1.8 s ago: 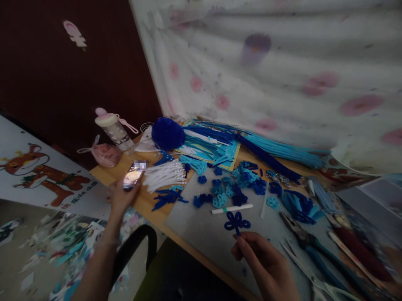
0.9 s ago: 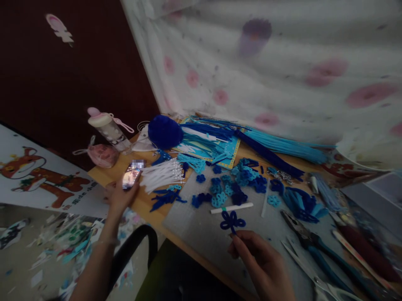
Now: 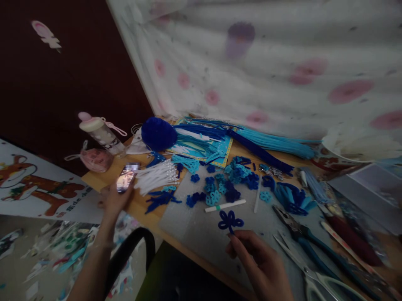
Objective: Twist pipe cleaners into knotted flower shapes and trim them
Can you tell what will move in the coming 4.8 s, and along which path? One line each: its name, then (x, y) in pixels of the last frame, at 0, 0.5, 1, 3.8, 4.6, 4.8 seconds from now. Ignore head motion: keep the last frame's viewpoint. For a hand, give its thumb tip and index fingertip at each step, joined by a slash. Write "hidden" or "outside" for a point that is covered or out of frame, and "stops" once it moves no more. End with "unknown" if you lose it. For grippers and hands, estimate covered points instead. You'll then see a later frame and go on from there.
dark blue pipe cleaner: (230, 222) (228, 222) (226, 222) (221, 224) (219, 223) (219, 217)
right hand: (231, 235)/(227, 244) (229, 238)/(225, 246) (228, 236)/(224, 245) (223, 239)/(220, 247) (221, 238)/(218, 246) (220, 232)/(217, 241)

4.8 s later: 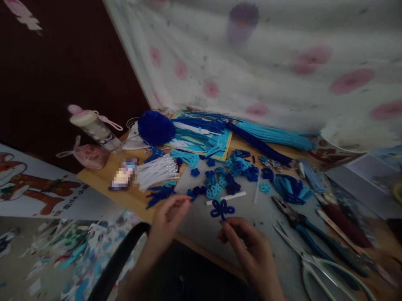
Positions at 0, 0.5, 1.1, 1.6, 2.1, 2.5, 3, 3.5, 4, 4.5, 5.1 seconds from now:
dark blue pipe cleaner: (222, 210) (237, 215) (256, 231) (262, 229) (259, 228) (260, 228) (255, 229) (250, 231) (258, 236) (260, 239) (265, 246)
left hand: (184, 199)/(185, 197) (233, 212)/(235, 223) (258, 231)/(257, 245) (252, 226)/(258, 234) (253, 221)/(253, 230) (260, 222)/(259, 233) unknown
right hand: (224, 225)/(220, 233) (244, 219)/(241, 217) (270, 232)/(260, 233) (275, 235)/(274, 238) (269, 231)/(265, 236) (275, 234)/(274, 236) (334, 245)/(316, 256) (264, 245)/(254, 239) (266, 243)/(259, 253) (278, 234)/(274, 226) (301, 296)/(271, 275)

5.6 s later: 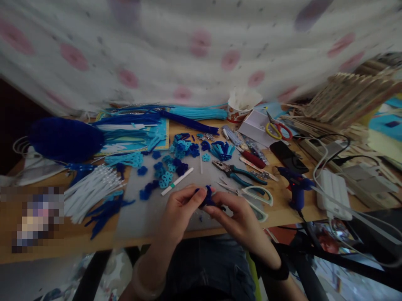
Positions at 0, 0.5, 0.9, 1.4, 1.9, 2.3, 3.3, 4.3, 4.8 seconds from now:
dark blue pipe cleaner: (207, 196) (205, 207) (207, 208) (201, 192) (200, 202) (196, 195) (195, 190) (205, 204) (211, 191)
left hand: (208, 188)/(214, 198) (206, 195)/(205, 205) (206, 195)/(204, 197) (205, 194)/(206, 195) (200, 202)/(203, 204) (201, 190)/(196, 193) (190, 180)/(187, 186) (200, 190)/(200, 202) (210, 197)/(204, 213)
right hand: (205, 205)/(212, 216) (210, 208)/(225, 228) (209, 210)/(211, 220) (208, 193)/(211, 195) (203, 201)/(206, 210) (210, 211)/(200, 209) (205, 208)/(201, 217) (208, 205)/(205, 207) (221, 196)/(212, 199)

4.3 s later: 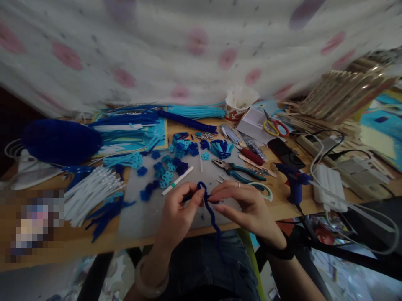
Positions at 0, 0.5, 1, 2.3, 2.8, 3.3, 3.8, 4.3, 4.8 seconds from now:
dark blue pipe cleaner: (207, 201) (212, 189) (212, 200) (202, 202) (209, 196) (212, 198) (206, 185) (200, 195) (219, 199)
left hand: (202, 189)/(202, 200) (212, 195)/(207, 211) (205, 203)/(204, 220) (211, 205)/(204, 180) (204, 200)/(214, 190) (215, 201)/(219, 207) (201, 185)/(204, 183) (199, 184)/(189, 205) (210, 205)/(204, 230)
right hand: (211, 203)/(208, 205) (223, 193)/(214, 197) (216, 187)/(209, 183) (201, 195)/(202, 194) (215, 182)/(222, 195) (226, 186)/(223, 191) (207, 176)/(213, 185) (210, 200)/(217, 209) (240, 182)/(226, 172)

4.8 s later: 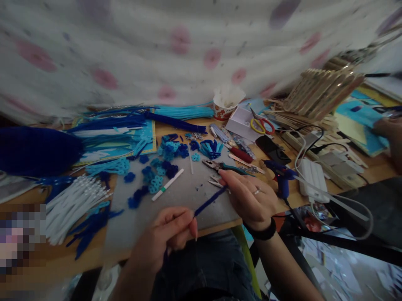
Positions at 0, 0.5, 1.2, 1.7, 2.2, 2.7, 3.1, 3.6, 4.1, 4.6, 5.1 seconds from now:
dark blue pipe cleaner: (207, 203) (193, 193) (189, 209) (184, 192) (182, 192) (194, 181) (209, 194) (198, 183) (192, 139) (175, 117) (173, 100)
left hand: (198, 210)/(193, 236) (177, 192)/(178, 199) (179, 204)/(185, 210) (182, 194)/(178, 202) (176, 181)/(171, 189) (196, 196)/(196, 191) (200, 193)/(205, 198) (190, 177)/(182, 187) (170, 139)/(161, 145) (164, 127)/(166, 135) (153, 111)/(160, 117)
right hand: (228, 183)/(212, 175) (213, 195)/(209, 212) (191, 221)/(196, 231) (212, 186)/(201, 183) (197, 209)/(207, 216) (214, 176)/(205, 174) (210, 191)/(211, 206) (211, 182)/(209, 186) (230, 136)/(228, 141) (193, 119)/(189, 105) (195, 65)/(201, 102)

